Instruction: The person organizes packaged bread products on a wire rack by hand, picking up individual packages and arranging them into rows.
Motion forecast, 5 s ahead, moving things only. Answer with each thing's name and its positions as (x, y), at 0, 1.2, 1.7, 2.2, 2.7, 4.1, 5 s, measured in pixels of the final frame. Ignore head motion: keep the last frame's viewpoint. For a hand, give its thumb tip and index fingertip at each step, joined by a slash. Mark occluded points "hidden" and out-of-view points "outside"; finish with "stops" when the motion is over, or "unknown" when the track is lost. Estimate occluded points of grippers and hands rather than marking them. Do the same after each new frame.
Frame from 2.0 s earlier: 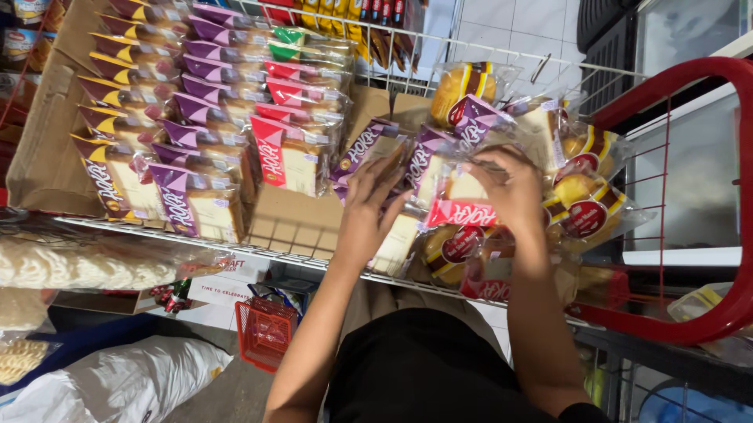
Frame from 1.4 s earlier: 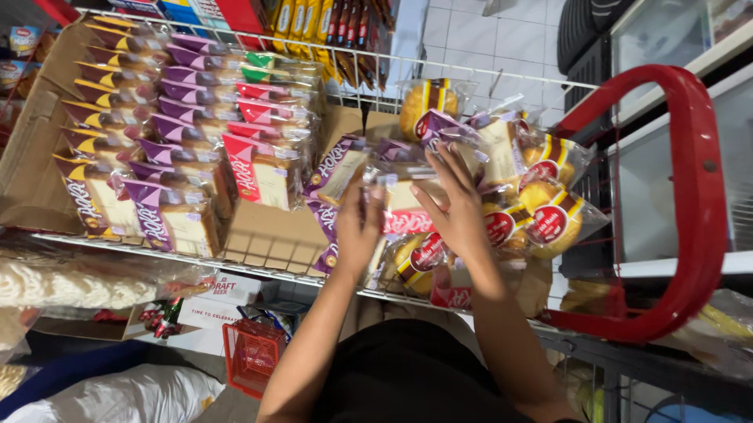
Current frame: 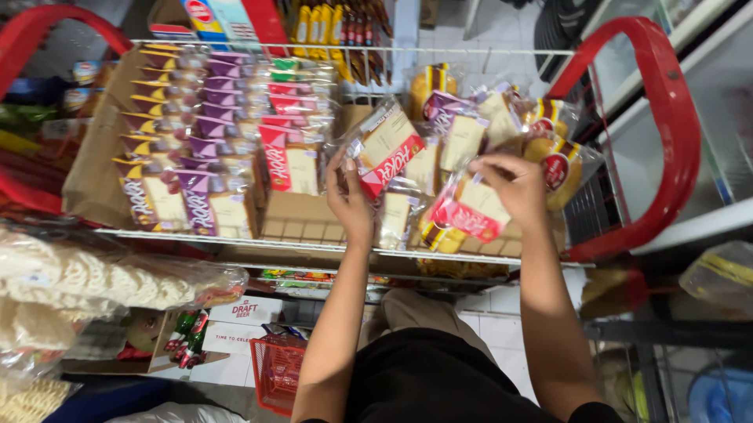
red Aoka bread package: (385, 148) (361, 152) (357, 151) (346, 159) (341, 159) (358, 171) (355, 178)
red Aoka bread package: (473, 206) (372, 126) (384, 98) (363, 78) stops
left hand: (350, 164)/(345, 150) (319, 165)/(313, 151) (323, 170)/(306, 159) (308, 176)/(313, 167) (296, 178)/(304, 165) (307, 172)/(313, 157) (303, 176)/(313, 169)
right hand: (477, 165)/(476, 161) (386, 128)/(386, 115) (387, 130)/(381, 123) (380, 141)/(376, 128) (374, 141)/(371, 130) (382, 134)/(376, 133) (381, 144)/(381, 139)

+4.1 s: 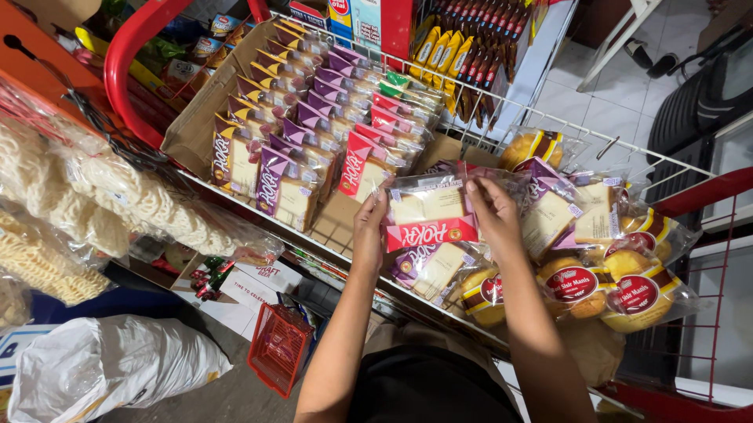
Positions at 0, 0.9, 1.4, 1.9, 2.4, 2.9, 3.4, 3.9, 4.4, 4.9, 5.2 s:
red Aoka bread package: (429, 213) (423, 217) (431, 221) (433, 197) (413, 197) (426, 212) (446, 221) (444, 212) (445, 211) (454, 210) (447, 216)
left hand: (381, 193)/(392, 180) (375, 194)/(387, 190) (378, 194)/(388, 190) (366, 195)/(372, 182) (382, 181)/(383, 170) (415, 194)/(412, 172) (432, 210)/(432, 187) (395, 202)/(397, 198) (393, 197)/(391, 199) (405, 198)/(390, 181) (453, 219)/(442, 192)
right hand: (469, 186)/(463, 181) (463, 195)/(465, 189) (469, 186)/(471, 186) (467, 188)/(474, 181) (438, 231)/(443, 203) (490, 181)/(499, 148) (476, 194)/(473, 187) (485, 185)/(481, 179) (488, 184)/(486, 179) (499, 183)/(495, 176) (473, 193)/(471, 184)

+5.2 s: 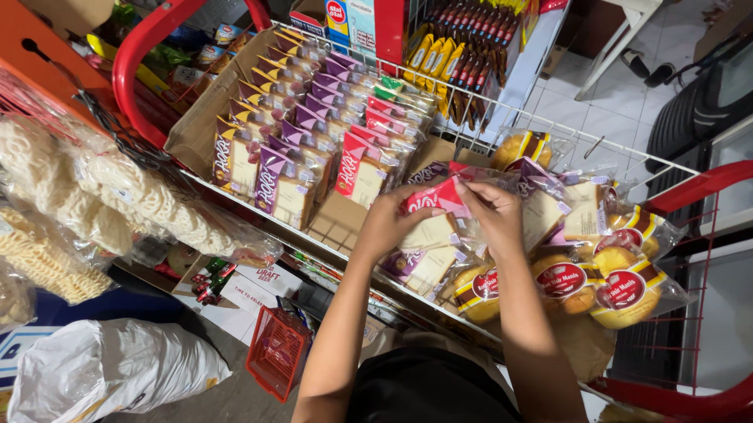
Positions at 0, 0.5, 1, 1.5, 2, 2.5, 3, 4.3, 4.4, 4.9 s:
red Aoka bread package: (435, 214) (372, 211) (331, 181) (331, 172) (339, 173) stops
red Aoka bread package: (480, 179) (480, 179) (480, 179) (480, 179) (467, 196) (470, 193) (469, 187) (420, 190) (423, 182) (419, 205)
left hand: (439, 214)/(429, 189) (377, 204)/(364, 187) (373, 215)/(348, 176) (381, 210)/(353, 171) (403, 201)/(399, 173) (461, 205)/(441, 175) (452, 201)/(437, 169) (392, 198)/(392, 184) (391, 195)/(393, 186) (387, 191)/(395, 188)
right hand: (460, 191)/(458, 182) (428, 201)/(421, 198) (380, 175)/(381, 174) (379, 177)/(381, 168) (487, 188)/(513, 172) (480, 198)/(527, 181) (492, 196)/(512, 173) (450, 186)/(462, 162) (457, 185)/(470, 167) (465, 191)/(458, 183)

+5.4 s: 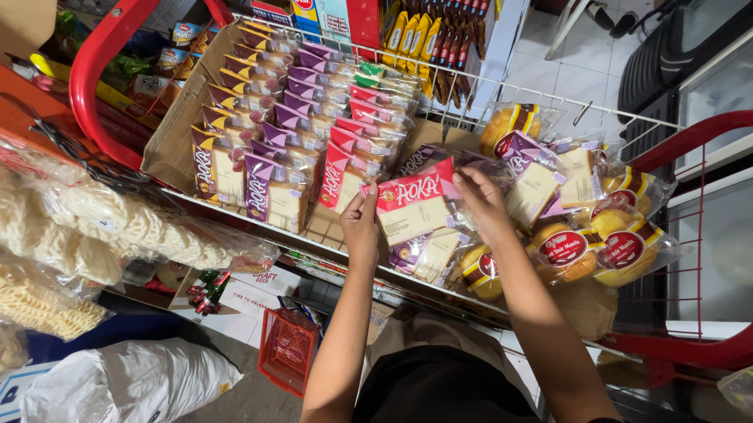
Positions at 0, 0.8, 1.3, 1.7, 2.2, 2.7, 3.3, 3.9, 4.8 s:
red Aoka bread package: (416, 203) (419, 209) (384, 203) (373, 188) (377, 188) (378, 190) (377, 183) (375, 185) (376, 211)
left hand: (373, 190)/(379, 180) (370, 191)/(378, 183) (322, 198)/(334, 188) (327, 222)/(340, 212) (338, 219)/(336, 212) (333, 217)/(331, 210) (335, 221)/(330, 212) (328, 221)/(324, 213) (323, 224)/(325, 219)
right hand: (456, 180)/(453, 173) (458, 176)/(458, 175) (436, 177)/(430, 173) (422, 175)/(416, 172) (428, 184)/(420, 178) (419, 194)/(419, 188) (424, 189)/(424, 184) (422, 190)/(429, 192) (422, 193)/(426, 193)

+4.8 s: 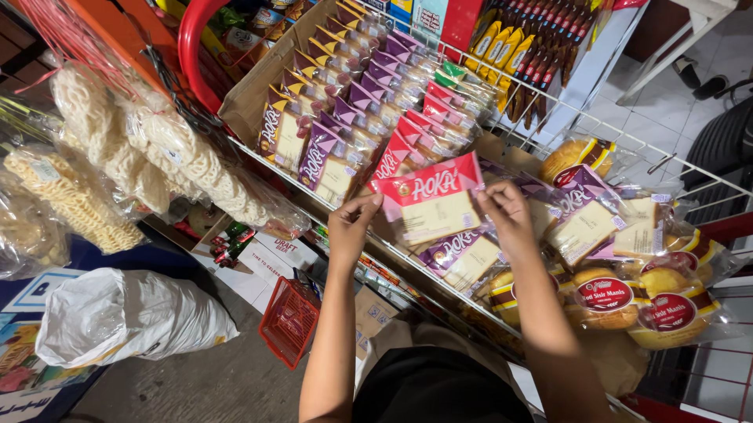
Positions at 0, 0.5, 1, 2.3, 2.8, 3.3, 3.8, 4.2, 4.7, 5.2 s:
red Aoka bread package: (432, 201) (415, 179) (397, 176) stops
purple Aoka bread package: (464, 258) (464, 258) (464, 258) (464, 258) (491, 247) (494, 218) (463, 218) (466, 218) (465, 218) (459, 200)
left hand: (378, 199)/(381, 196) (371, 199)/(372, 188) (420, 218)/(411, 162) (481, 217)/(481, 189) (476, 208)/(475, 190) (467, 218)/(469, 198) (428, 192)/(429, 183) (425, 190)/(425, 195) (418, 187)/(419, 197) (405, 175)/(409, 188)
right hand: (481, 197)/(485, 197) (451, 171)/(457, 170) (417, 160)/(425, 155) (507, 220)/(514, 210) (508, 231)/(511, 225) (532, 203)/(538, 195) (507, 198)/(503, 193) (512, 193)/(507, 190) (513, 188)/(507, 186) (489, 203)/(488, 187)

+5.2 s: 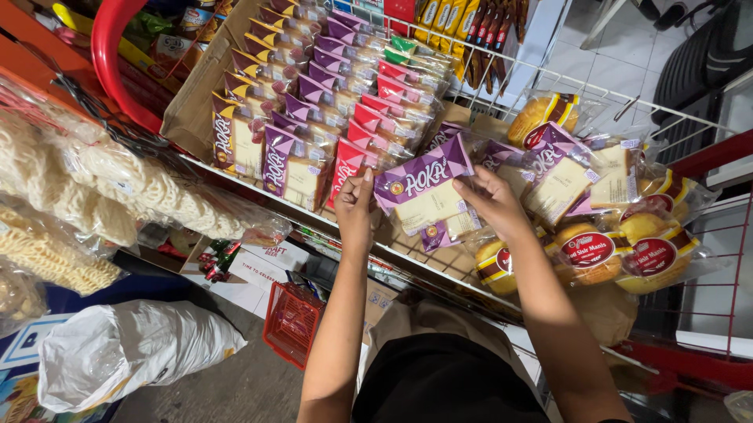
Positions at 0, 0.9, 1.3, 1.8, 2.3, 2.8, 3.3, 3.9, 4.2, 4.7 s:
purple Aoka bread package: (426, 188) (442, 156) (440, 156) (439, 158) (428, 179) (426, 179) (400, 180) (342, 190) (347, 189) (347, 195)
left hand: (365, 174)/(372, 186) (398, 191)/(397, 175) (392, 187)/(396, 179) (387, 186)/(390, 180) (381, 181)/(384, 175) (378, 184)/(384, 183) (319, 187)/(316, 173) (381, 215)/(348, 170) (390, 211)/(363, 167) (411, 203)/(404, 170)
right hand: (457, 186)/(454, 169) (488, 170)/(480, 161) (493, 168)/(482, 161) (487, 169)/(475, 166) (475, 174)/(465, 173) (475, 172)/(466, 171) (446, 161)/(438, 155) (364, 179)/(366, 168) (389, 181)/(389, 166) (451, 178)/(442, 167)

